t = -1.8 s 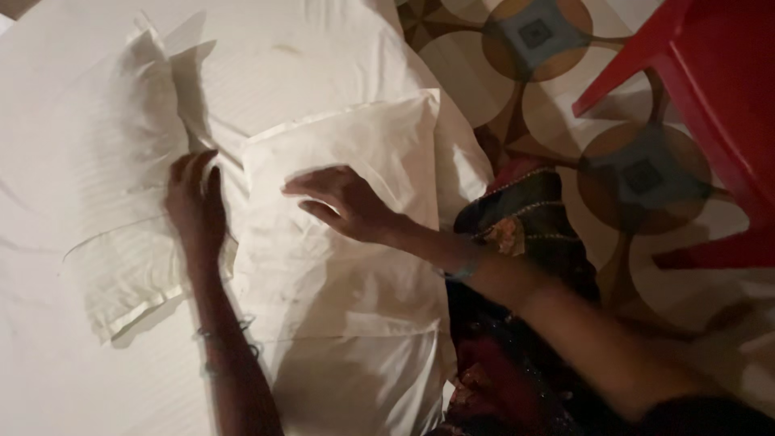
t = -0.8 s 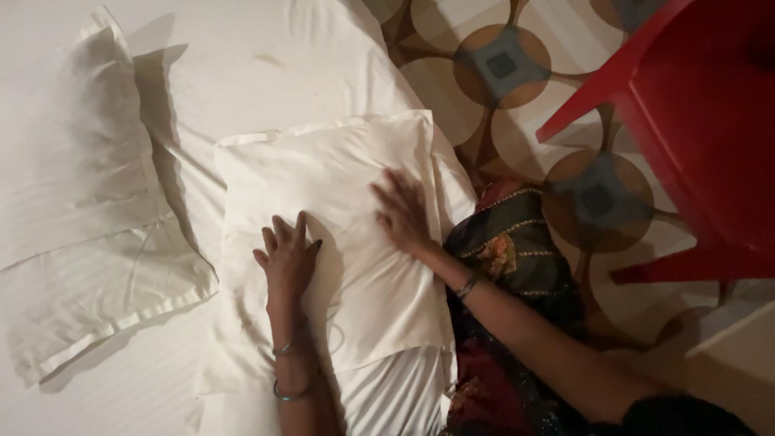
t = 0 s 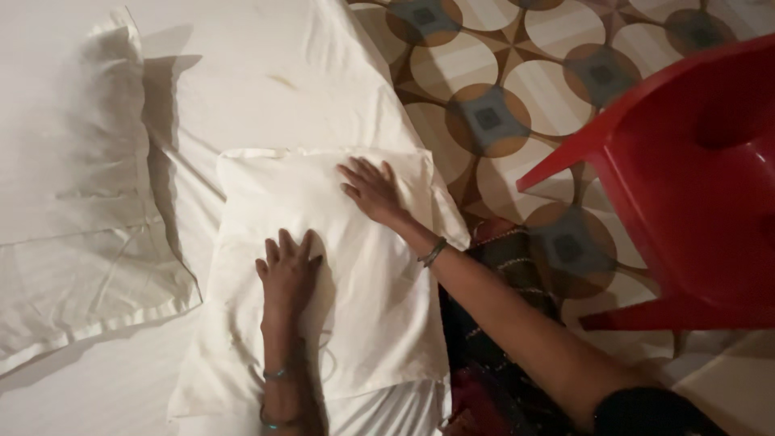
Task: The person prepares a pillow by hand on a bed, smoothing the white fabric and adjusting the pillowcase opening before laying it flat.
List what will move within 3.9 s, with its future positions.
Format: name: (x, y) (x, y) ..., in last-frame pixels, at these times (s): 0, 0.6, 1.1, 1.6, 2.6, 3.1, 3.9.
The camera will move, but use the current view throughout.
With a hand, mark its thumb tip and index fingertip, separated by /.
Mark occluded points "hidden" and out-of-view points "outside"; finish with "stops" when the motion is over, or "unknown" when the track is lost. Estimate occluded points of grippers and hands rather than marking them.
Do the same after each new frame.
plain white pillow in a flanged pillowcase: (320, 321) (321, 317) (311, 324) (288, 329) (309, 319) (309, 331) (306, 328)
left hand: (320, 259)/(309, 231) (322, 258)/(312, 229) (320, 256)/(308, 229) (313, 251)/(300, 233) (258, 251)/(224, 244) (358, 272)/(331, 235) (332, 261)/(314, 233)
right hand: (342, 188)/(340, 164) (403, 173)/(409, 154) (405, 180)/(406, 161) (300, 233)/(288, 209) (396, 234)/(400, 206) stops

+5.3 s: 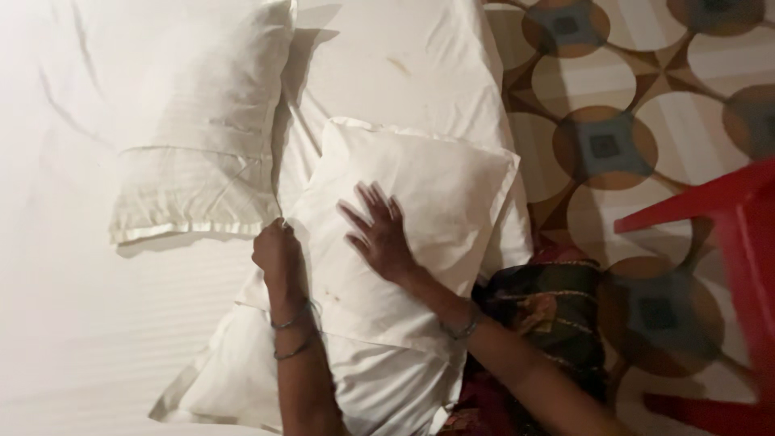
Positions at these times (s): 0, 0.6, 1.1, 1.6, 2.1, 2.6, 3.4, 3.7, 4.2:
left hand: (285, 224)/(287, 227) (297, 225)/(291, 230) (280, 220)/(279, 218) (274, 224)/(273, 208) (290, 212)/(279, 206) (296, 213)/(297, 207) (290, 209)/(288, 204) (291, 207)/(290, 204) (294, 203)/(293, 208)
right hand: (351, 235)/(346, 204) (365, 250)/(358, 232) (368, 251)/(361, 233) stops

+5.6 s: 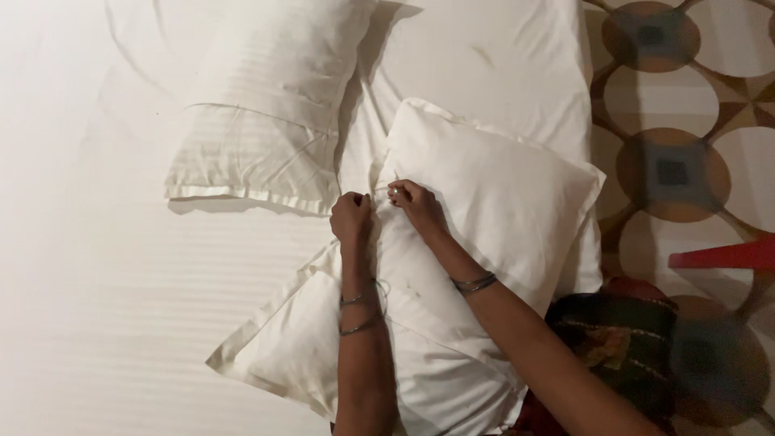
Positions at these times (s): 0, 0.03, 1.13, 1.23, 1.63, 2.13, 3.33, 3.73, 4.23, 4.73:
plain white pillow in a flanged pillowcase: (438, 269) (438, 269) (446, 269) (447, 269) (448, 269) (447, 268) (419, 280) (420, 275) (424, 274) (428, 272)
left hand: (368, 193)/(364, 201) (368, 195)/(364, 201) (366, 196)/(368, 194) (365, 197)/(369, 193) (365, 197)/(370, 193) (366, 196)/(369, 192) (387, 183)/(384, 172) (383, 179)/(383, 171) stops
right hand: (397, 189)/(392, 188) (398, 189)/(392, 188) (389, 211)/(373, 196) (389, 210)/(375, 198) (391, 208)/(380, 202) (389, 207)/(380, 193) (425, 143)/(428, 124) (421, 129)/(424, 110) (422, 128)/(422, 101) (412, 134)/(409, 116)

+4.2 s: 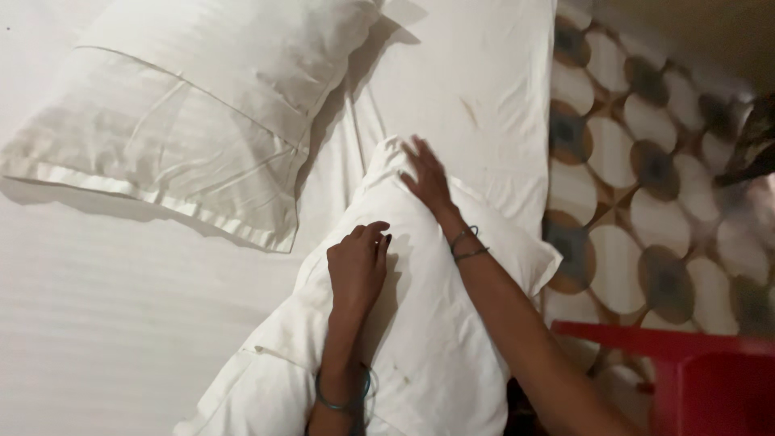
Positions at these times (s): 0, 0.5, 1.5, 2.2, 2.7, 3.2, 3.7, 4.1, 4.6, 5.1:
plain white pillow in a flanged pillowcase: (387, 345) (390, 341) (395, 339) (389, 342) (381, 339) (381, 335) (384, 332) (415, 342) (443, 352) (415, 341)
left hand: (386, 236)/(385, 226) (385, 242)/(386, 231) (389, 240)/(389, 227) (379, 239)/(378, 229) (375, 237)/(375, 225) (371, 230)/(371, 221) (364, 229)/(363, 219) (375, 233)/(373, 225) (441, 245)/(439, 229) (455, 306)/(472, 276)
right hand: (397, 173)/(404, 146) (383, 175)/(382, 154) (380, 165)/(385, 136) (402, 155)/(399, 143) (398, 159)/(412, 130) (424, 186)/(427, 177) (438, 191)/(439, 171) (468, 371)/(463, 343) (479, 418)/(477, 384) (467, 415)/(462, 377)

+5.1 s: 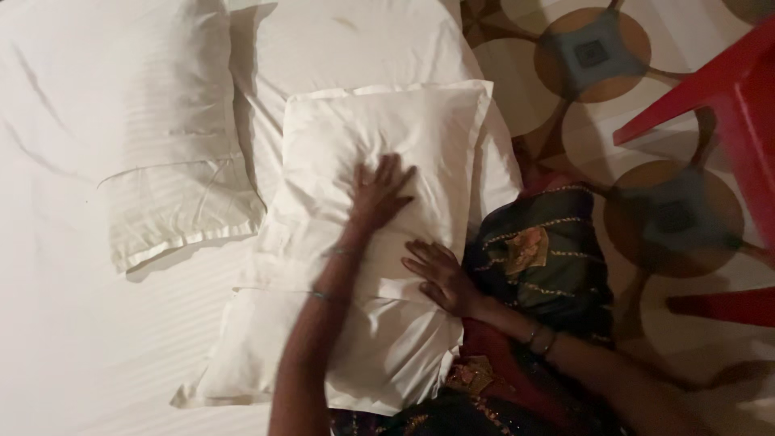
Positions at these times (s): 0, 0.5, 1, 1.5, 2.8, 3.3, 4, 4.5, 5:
left hand: (410, 198)/(408, 164) (272, 221)/(274, 222) (271, 219)/(268, 218) (273, 218)/(271, 217) (279, 216)/(265, 209) (282, 218)/(268, 212) (364, 266)/(354, 232) (264, 265)/(258, 252) (259, 270)/(256, 257)
right hand: (417, 285)/(404, 258) (413, 285)/(400, 261) (319, 239)/(307, 214) (391, 230)/(386, 203) (399, 230)/(394, 201) (344, 267)/(331, 237) (354, 266)/(348, 234) (356, 261)/(347, 234) (348, 325)/(327, 293)

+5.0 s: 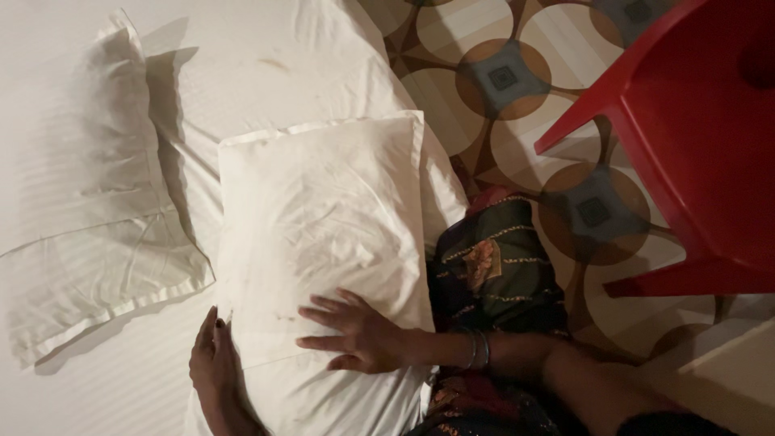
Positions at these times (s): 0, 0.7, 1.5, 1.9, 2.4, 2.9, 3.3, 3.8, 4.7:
plain white pillow in a flanged pillowcase: (322, 291) (322, 291) (323, 290) (329, 286) (323, 286) (319, 285) (312, 298) (298, 193) (282, 187)
left hand: (218, 326)/(213, 311) (220, 318)/(212, 304) (374, 354)/(365, 315) (226, 347)/(199, 330) (209, 345)/(193, 341) (203, 347)/(193, 348) (225, 389)/(204, 385) (274, 328)/(231, 318) (369, 269)/(362, 240)
right hand: (325, 370)/(297, 339) (359, 335)/(337, 295) (359, 321)/(347, 291) (361, 323)/(344, 290) (362, 312)/(344, 288) (385, 267)/(396, 231) (404, 250)/(412, 215) (389, 175)/(379, 142) (394, 221)/(390, 193)

